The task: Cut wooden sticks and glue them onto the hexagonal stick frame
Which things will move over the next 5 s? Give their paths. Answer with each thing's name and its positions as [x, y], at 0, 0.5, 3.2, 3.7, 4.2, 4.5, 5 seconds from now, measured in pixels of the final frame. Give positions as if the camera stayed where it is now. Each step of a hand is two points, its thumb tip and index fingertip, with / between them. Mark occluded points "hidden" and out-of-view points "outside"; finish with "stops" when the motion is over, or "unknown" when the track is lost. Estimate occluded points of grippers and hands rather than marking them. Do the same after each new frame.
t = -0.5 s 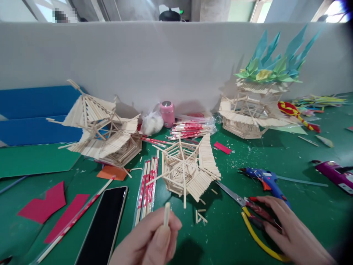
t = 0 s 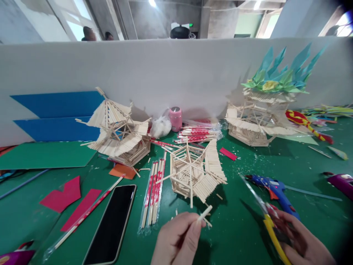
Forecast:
scissors with red and yellow handles: [270, 219] [239, 239] hidden hidden [252, 213] [250, 209] [250, 209]
long wooden stick: hidden [203, 214] [212, 232] [216, 237] [209, 225] [184, 244] [209, 234]
right hand: [278, 239]/[273, 214] [240, 230]/[233, 228] unknown

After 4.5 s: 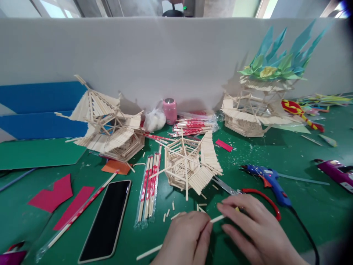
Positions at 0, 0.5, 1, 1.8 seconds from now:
long wooden stick: [179, 237] [205, 226] [204, 219] [161, 217]
left hand: [210, 224]/[213, 239] [206, 224]/[200, 241] [201, 216]/[199, 235] [198, 219]/[203, 216]
right hand: [231, 223]/[222, 210] [214, 224]/[208, 225] [211, 222]/[211, 232] [213, 215]/[206, 220]

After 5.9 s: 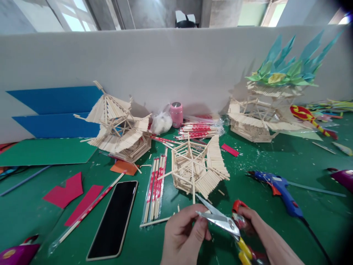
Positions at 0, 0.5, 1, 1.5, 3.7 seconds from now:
scissors with red and yellow handles: [237, 231] [236, 236] [236, 246] [239, 237] [253, 240]
short wooden stick piece: [201, 213] [198, 213] [201, 215] [206, 216] [226, 236]
left hand: [209, 220]/[211, 214] [205, 218]/[212, 223] [208, 225]/[217, 232] [206, 217]/[212, 217] [221, 234]/[227, 239]
right hand: [243, 228]/[234, 212] [236, 220]/[235, 230] [237, 252]/[235, 245] [240, 229]/[238, 227] [242, 245]/[246, 241]

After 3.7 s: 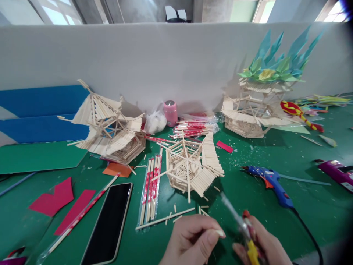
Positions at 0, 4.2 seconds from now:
scissors with red and yellow handles: [248, 234] [244, 203]
blue hot glue gun: [269, 178] [242, 181]
short wooden stick piece: [220, 233] [183, 191]
left hand: [215, 232]/[221, 237] [183, 193]/[186, 197]
right hand: [237, 239]/[241, 235] [254, 207]/[245, 190]

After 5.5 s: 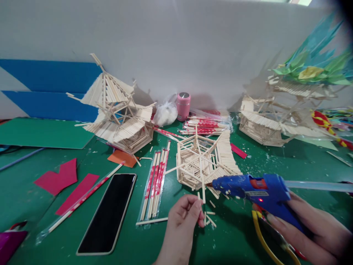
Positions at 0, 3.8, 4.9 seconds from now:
short wooden stick piece: [199, 198] [200, 202] [204, 209]
left hand: [201, 199]/[203, 205] [201, 201]/[204, 209] [206, 209]/[209, 213]

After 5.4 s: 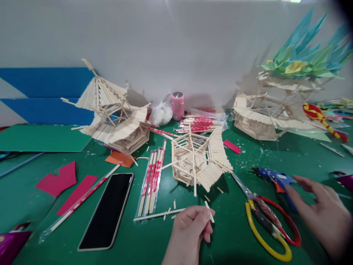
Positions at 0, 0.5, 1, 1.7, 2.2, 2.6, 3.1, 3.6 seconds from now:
short wooden stick piece: [210, 212] [213, 219] [209, 198] [203, 189] [200, 185] stops
left hand: [209, 208]/[215, 216] [212, 213]/[216, 223] [206, 205]/[213, 214] [193, 204]/[196, 205] [190, 198]/[197, 190] [192, 198]/[199, 189] [192, 200]/[200, 190] [193, 194]/[196, 189]
right hand: [284, 188]/[286, 181] [216, 228]/[210, 211] [219, 205]/[217, 207] [211, 198]/[208, 196] [208, 192]/[205, 194] [208, 193]/[204, 194] [208, 193]/[205, 194] [208, 191]/[209, 193]

